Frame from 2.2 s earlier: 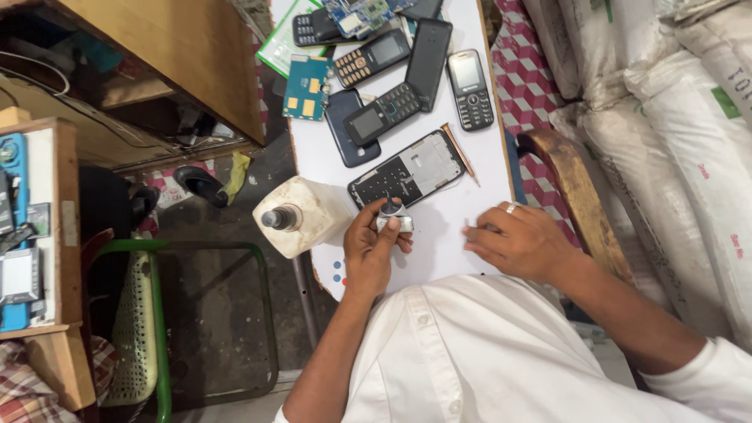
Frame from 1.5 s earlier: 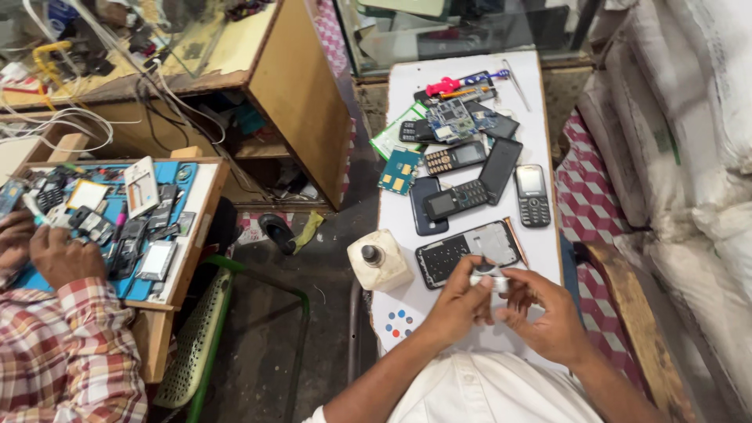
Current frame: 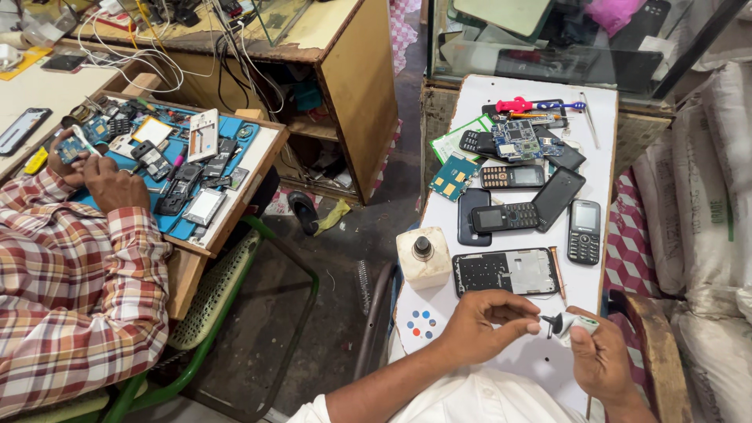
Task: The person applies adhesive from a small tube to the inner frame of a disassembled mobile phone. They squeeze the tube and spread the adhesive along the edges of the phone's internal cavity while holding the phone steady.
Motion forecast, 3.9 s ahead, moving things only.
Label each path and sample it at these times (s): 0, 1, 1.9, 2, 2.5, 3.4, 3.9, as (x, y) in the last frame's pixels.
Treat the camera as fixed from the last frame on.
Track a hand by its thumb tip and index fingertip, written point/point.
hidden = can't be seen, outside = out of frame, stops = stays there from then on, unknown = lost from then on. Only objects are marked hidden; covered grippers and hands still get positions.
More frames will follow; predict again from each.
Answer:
small white adhesive tube with black nozzle: (569, 324) (547, 331) (545, 326) (545, 326) (550, 323) (529, 311) (524, 314)
left hand: (534, 327)/(536, 314) (515, 319)/(513, 312) (509, 314)/(510, 311) (507, 311)/(510, 310) (508, 306)/(518, 308) (526, 326)/(531, 297) (522, 324)/(529, 298)
right hand: (571, 327)/(564, 336) (537, 332)/(550, 338) (546, 328)/(549, 349) (548, 327)/(549, 346) (555, 327)/(544, 344) (538, 321)/(519, 322) (533, 327)/(539, 320)

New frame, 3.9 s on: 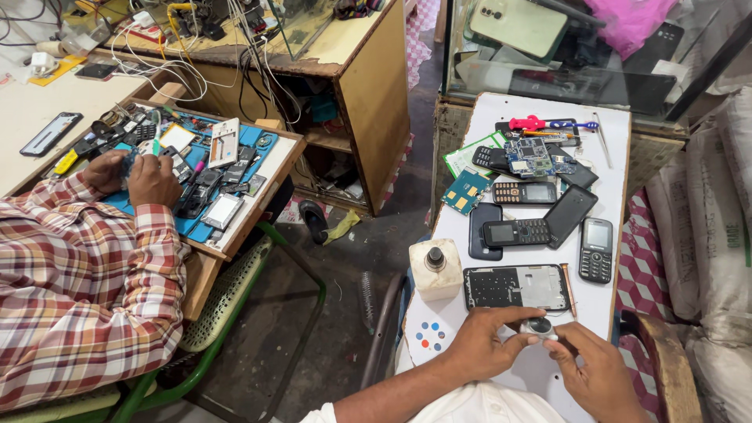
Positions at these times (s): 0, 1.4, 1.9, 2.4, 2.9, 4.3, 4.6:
small white adhesive tube with black nozzle: (538, 330) (545, 344) (543, 343) (541, 332) (531, 330) (546, 338) (550, 338)
left hand: (537, 339)/(543, 313) (545, 357)/(535, 359) (542, 352)/(546, 354) (537, 349)/(538, 316) (533, 341)/(539, 318) (545, 346)/(547, 330) (548, 355)/(547, 329)
right hand: (547, 343)/(553, 336) (551, 353)/(540, 347) (552, 351)/(535, 352) (550, 343)/(558, 353) (546, 345)/(541, 346) (558, 348)/(534, 334) (559, 344)/(540, 341)

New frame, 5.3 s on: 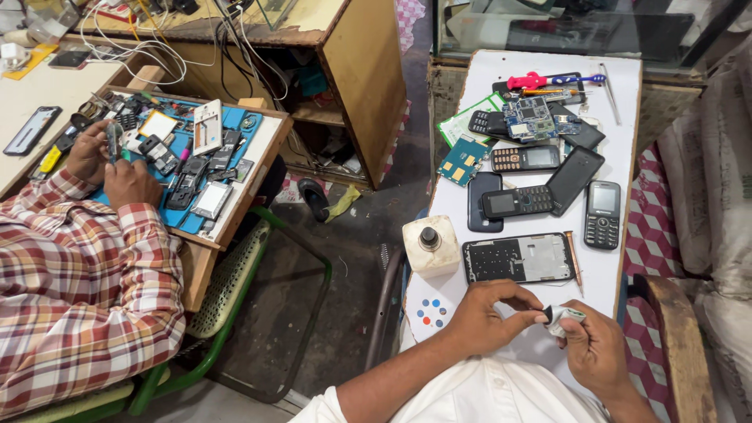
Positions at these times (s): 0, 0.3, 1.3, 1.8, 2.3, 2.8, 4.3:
small white adhesive tube with black nozzle: (562, 318) (559, 315) (555, 321) (557, 317) (559, 312) (564, 312) (559, 304)
left hand: (542, 319)/(541, 305) (538, 315)/(538, 307) (537, 320)/(535, 307) (530, 308)/(531, 301) (533, 307)/(533, 300) (545, 328)/(546, 305) (557, 316)/(556, 292)
right hand: (561, 317)/(556, 324) (562, 314)/(552, 323) (554, 325)/(542, 326) (555, 318)/(545, 324) (557, 315)/(544, 320) (560, 313)/(542, 314) (561, 310)/(538, 304)

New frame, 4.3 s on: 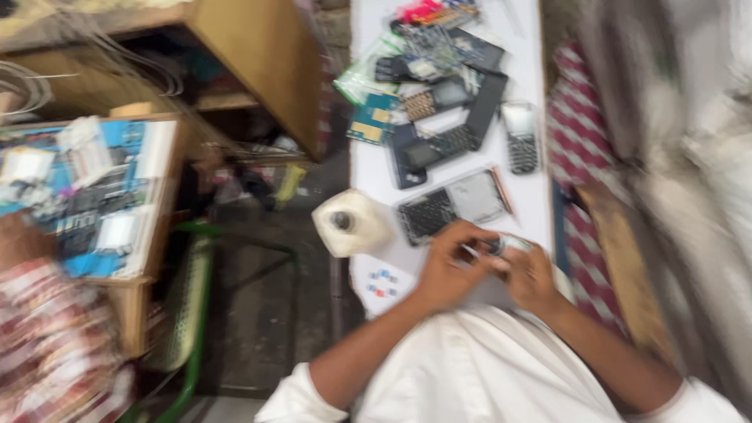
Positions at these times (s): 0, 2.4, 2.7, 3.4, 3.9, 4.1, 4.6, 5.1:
small white adhesive tube with black nozzle: (506, 247) (533, 246) (536, 246) (515, 261) (522, 245) (520, 241) (491, 260) (488, 269)
right hand: (512, 251)/(491, 250) (536, 240)/(520, 253) (534, 242)/(519, 255) (520, 252)/(506, 262) (530, 243)/(506, 258) (528, 244)/(503, 256) (492, 269)/(484, 270) (484, 278)/(487, 276)

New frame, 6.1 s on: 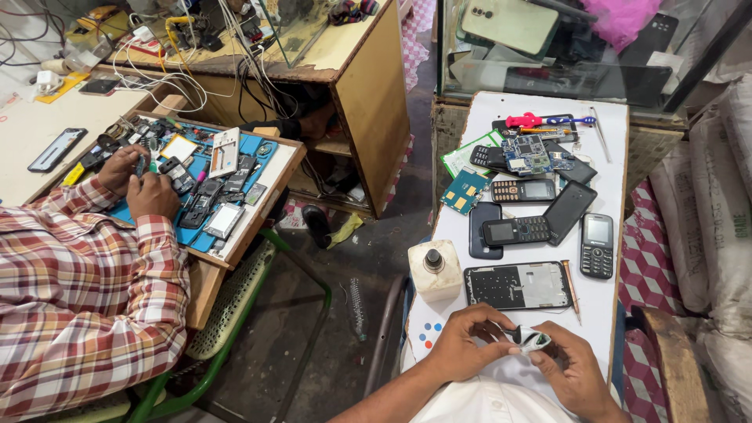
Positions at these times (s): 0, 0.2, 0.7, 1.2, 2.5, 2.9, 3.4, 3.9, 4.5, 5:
small white adhesive tube with black nozzle: (530, 340) (529, 339) (528, 341) (533, 345) (547, 341) (547, 336) (541, 330) (546, 333) (544, 331) (559, 332)
left hand: (513, 351)/(511, 331) (514, 349)/(510, 329) (518, 354)/(511, 338) (519, 364)/(526, 336) (535, 364)/(542, 330) (533, 353)/(542, 326) (534, 341)/(533, 330) (545, 353)/(536, 329) (543, 345)/(534, 334) (549, 354)/(542, 329)
right hand: (533, 354)/(530, 338) (531, 355)/(529, 332) (531, 355)/(529, 328) (536, 357)/(531, 332) (555, 336)/(537, 319) (555, 333)/(539, 316) (553, 337)/(535, 329) (554, 339)/(555, 340) (549, 340)/(552, 343) (568, 339)/(556, 330)

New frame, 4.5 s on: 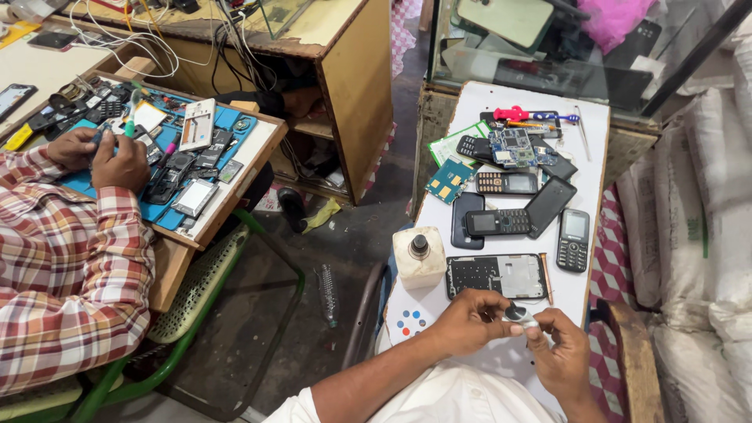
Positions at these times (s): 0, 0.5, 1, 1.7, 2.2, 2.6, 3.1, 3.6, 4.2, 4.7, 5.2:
small white adhesive tube with black nozzle: (522, 318) (536, 319) (528, 326) (523, 323) (537, 342) (577, 325) (542, 335) (535, 343) (537, 345) (534, 341) (531, 341)
left hand: (520, 331)/(512, 321) (526, 340)/(520, 316) (523, 340)/(528, 316) (519, 336)/(519, 296) (521, 353)/(520, 287) (520, 342)/(523, 290) (508, 335)/(514, 308) (526, 359)/(528, 334) (535, 372)/(524, 337) (535, 362)/(524, 337) (529, 357)/(527, 333)
right hand: (527, 327)/(528, 330) (544, 326)/(532, 318) (533, 329)/(525, 333) (530, 330)/(519, 331) (533, 336)/(516, 315) (562, 314)/(548, 312) (516, 333)/(535, 330) (510, 338)/(531, 329) (514, 343)/(534, 330) stops

